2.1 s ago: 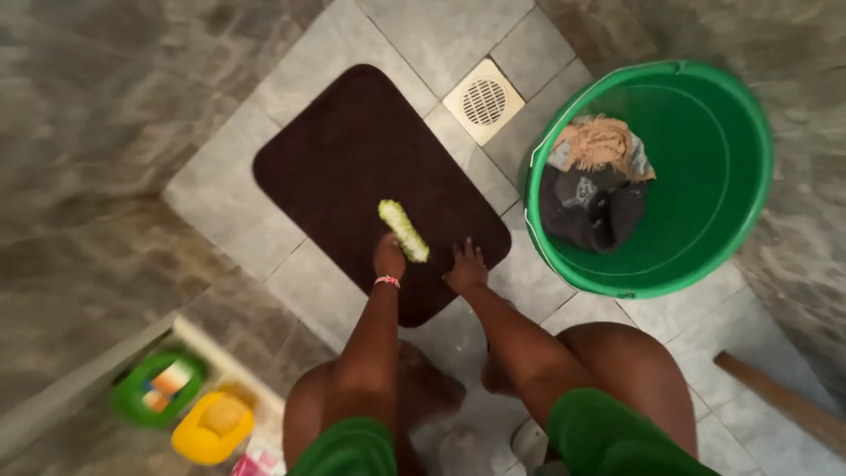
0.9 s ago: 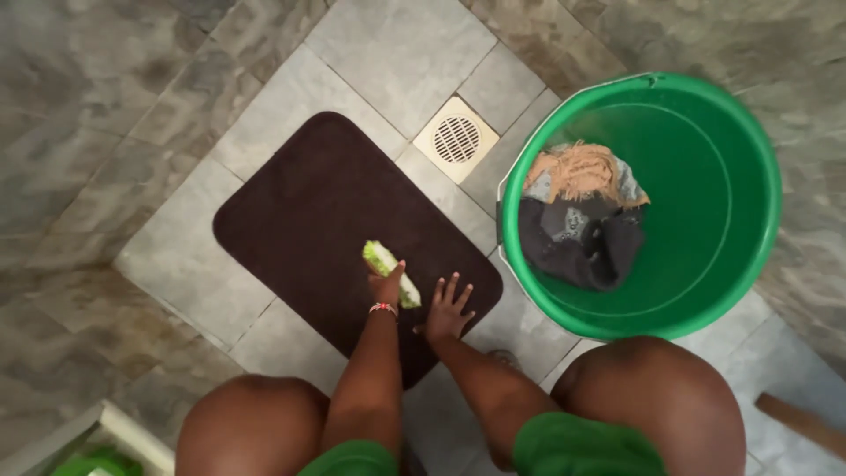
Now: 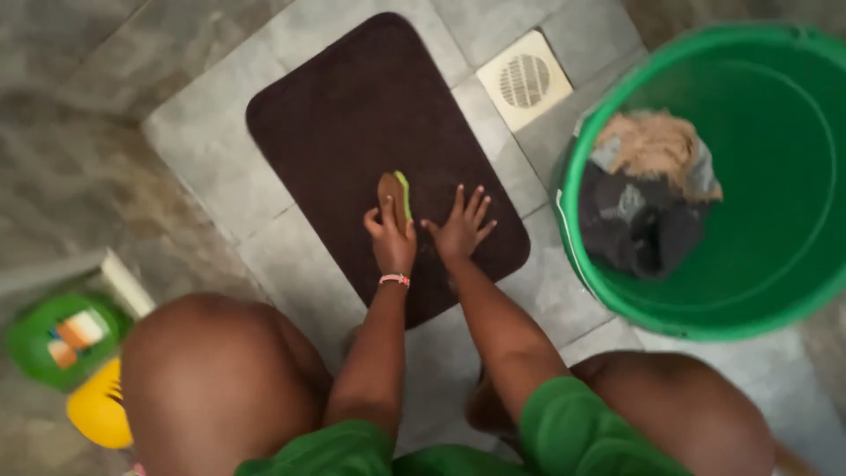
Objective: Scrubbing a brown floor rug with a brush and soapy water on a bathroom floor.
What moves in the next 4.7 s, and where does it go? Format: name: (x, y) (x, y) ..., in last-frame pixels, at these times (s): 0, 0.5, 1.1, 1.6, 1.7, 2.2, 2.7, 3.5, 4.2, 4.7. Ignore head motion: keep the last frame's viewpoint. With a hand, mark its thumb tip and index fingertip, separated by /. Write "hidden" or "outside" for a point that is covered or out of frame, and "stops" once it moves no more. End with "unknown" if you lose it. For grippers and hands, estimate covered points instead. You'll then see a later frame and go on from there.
wooden scrub brush with green bristles: (395, 209) (399, 212) (399, 227) (406, 193) (403, 195) (392, 157) (366, 119) (378, 172) (350, 160) (356, 180)
left hand: (408, 223)/(384, 199) (413, 227)/(398, 202) (405, 231)/(400, 203) (414, 209)/(412, 185) (410, 209)/(410, 185) (394, 167)/(399, 156) (360, 134)/(380, 112) (373, 187)/(388, 160) (344, 181)/(362, 161) (349, 195)/(363, 175)
right hand: (424, 225)/(463, 185) (417, 199)/(435, 170) (413, 201)/(427, 172) (415, 205)/(430, 175) (419, 202)/(431, 173) (419, 203)/(430, 177) (414, 201)/(429, 173) (378, 232)/(417, 194) stops

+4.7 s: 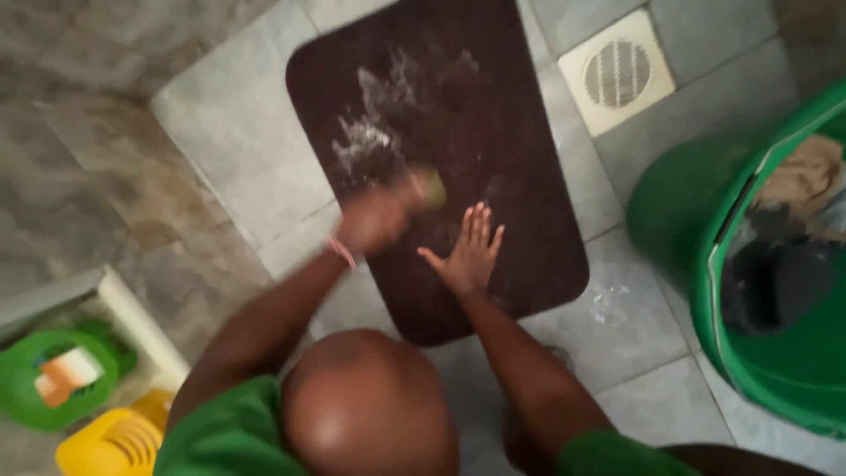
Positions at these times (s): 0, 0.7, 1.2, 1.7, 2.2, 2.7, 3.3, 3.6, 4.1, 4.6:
wooden scrub brush with green bristles: (412, 196) (388, 140) (442, 113) (441, 119) (407, 76) (454, 42) (478, 56) (484, 121) (438, 94) (376, 50)
left hand: (402, 214)/(422, 191) (389, 154)/(386, 148) (426, 130)/(424, 128) (433, 145)/(453, 106) (415, 99)/(397, 52) (456, 70)/(460, 22) (458, 51)/(455, 34) (472, 135)/(471, 126) (424, 114)/(431, 97) (387, 81)/(393, 34)
right hand: (422, 247)/(475, 205) (423, 249)/(479, 209) (426, 247)/(481, 205) (429, 253)/(484, 213) (466, 137)/(513, 101) (465, 144)/(520, 102) (465, 145)/(522, 100) (464, 149)/(521, 102) (457, 151)/(520, 98) (456, 153)/(518, 101)

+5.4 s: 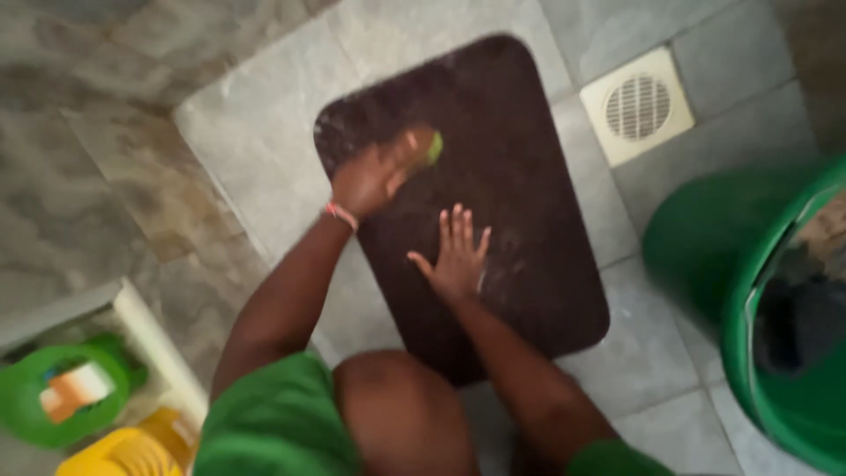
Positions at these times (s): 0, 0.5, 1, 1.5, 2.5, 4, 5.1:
wooden scrub brush with green bristles: (407, 155) (421, 195) (413, 208) (417, 212) (404, 96) (471, 183) (539, 219)
left hand: (405, 174)/(414, 139) (412, 213)/(428, 186) (399, 229)/(421, 207) (406, 228)/(425, 220) (397, 113)/(405, 84) (465, 209)/(473, 182) (519, 231)/(516, 224)
right hand: (411, 254)/(447, 212) (408, 257)/(454, 208) (410, 260)/(455, 210) (410, 261)/(456, 214) (413, 256)/(461, 222) (483, 271)/(549, 252) (515, 276)/(582, 271)

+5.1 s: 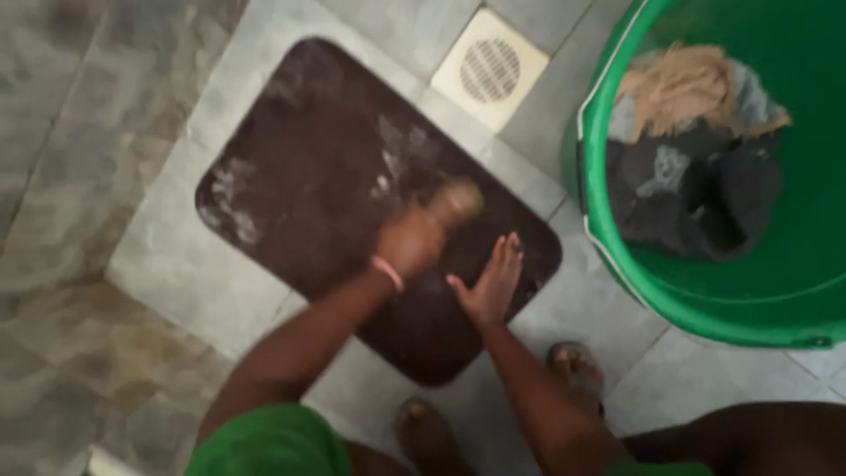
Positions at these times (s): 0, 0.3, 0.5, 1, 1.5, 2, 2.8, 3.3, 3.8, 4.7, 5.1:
wooden scrub brush with green bristles: (447, 212) (309, 104) (425, 171) (427, 240) (392, 247) (377, 276) (441, 283) (441, 199) (436, 192) (390, 324) (279, 264)
left hand: (433, 232)/(431, 226) (323, 125)/(310, 93) (416, 194)/(415, 165) (421, 265)/(414, 265) (390, 281)/(392, 274) (379, 303)/(378, 289) (432, 294)/(451, 280) (428, 215)/(437, 205) (436, 223)/(448, 210) (375, 352)/(370, 359) (293, 291)/(270, 262)
right hand: (447, 275)/(505, 239) (456, 275)/(506, 239) (456, 276)/(505, 240) (470, 261)/(491, 230) (439, 259)/(462, 224) (385, 232)/(387, 162) (381, 137)/(382, 127) (377, 120)/(392, 131) (387, 115)/(386, 126) (430, 302)/(426, 274) (380, 360)/(368, 323)

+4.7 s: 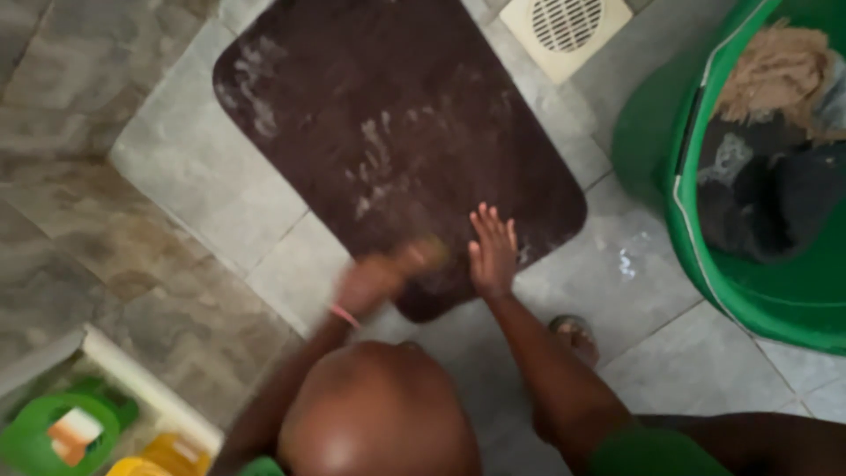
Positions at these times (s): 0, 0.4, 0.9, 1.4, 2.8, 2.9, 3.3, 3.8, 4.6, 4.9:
wooden scrub brush with green bristles: (412, 258) (332, 163) (287, 142) (301, 87) (272, 192) (272, 192) (273, 191) (210, 142) (210, 142) (221, 103)
brown floor rug: (398, 128) (398, 128) (398, 128) (398, 128) (351, 115) (343, 103) (356, 101) (369, 106) (318, 84) (325, 69)
left hand: (397, 279)/(390, 285) (340, 195)/(329, 156) (301, 173)/(290, 130) (311, 115)/(279, 71) (234, 200)/(218, 200) (247, 208)/(228, 205) (258, 164)/(272, 190) (201, 138)/(175, 152) (285, 139)/(211, 131) (312, 139)/(258, 121)
right hand: (475, 240)/(476, 212) (404, 287)/(402, 248) (411, 292)/(406, 242) (455, 233)/(465, 223) (503, 29)/(507, 9) outside (478, 95)/(498, 62) (455, 149)/(494, 90) (406, 119)/(430, 61) (420, 137)/(487, 67)

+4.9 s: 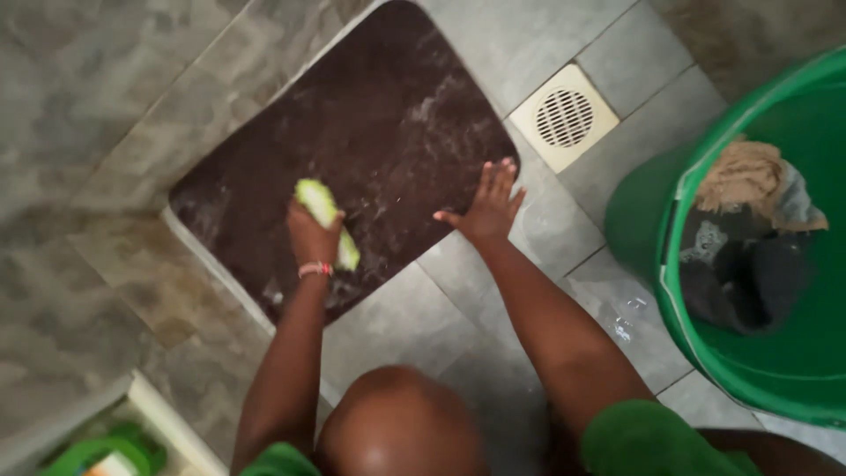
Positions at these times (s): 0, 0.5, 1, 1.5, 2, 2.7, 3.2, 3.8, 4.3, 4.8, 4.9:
wooden scrub brush with green bristles: (326, 223) (428, 165) (490, 133) (533, 110) (557, 126) (567, 118) (582, 189) (524, 231) (505, 131) (433, 112) (464, 130)
left hand: (340, 214)/(294, 199) (401, 186)/(373, 151) (444, 119)/(429, 114) (479, 136)/(458, 104) (479, 156)/(503, 140) (448, 153)/(467, 123) (472, 219)/(499, 203) (426, 267)/(454, 239) (411, 180)/(417, 151) (349, 148)/(339, 112) (388, 169)/(382, 154)
right hand: (435, 215)/(493, 161) (436, 213)/(490, 160) (442, 221)/(496, 164) (444, 219)/(501, 164) (448, 216)/(503, 158) (462, 212)/(511, 165) (531, 182)/(533, 153) (502, 182)/(521, 147) (438, 212)/(486, 150) (432, 214)/(481, 151) (431, 216)/(480, 151)

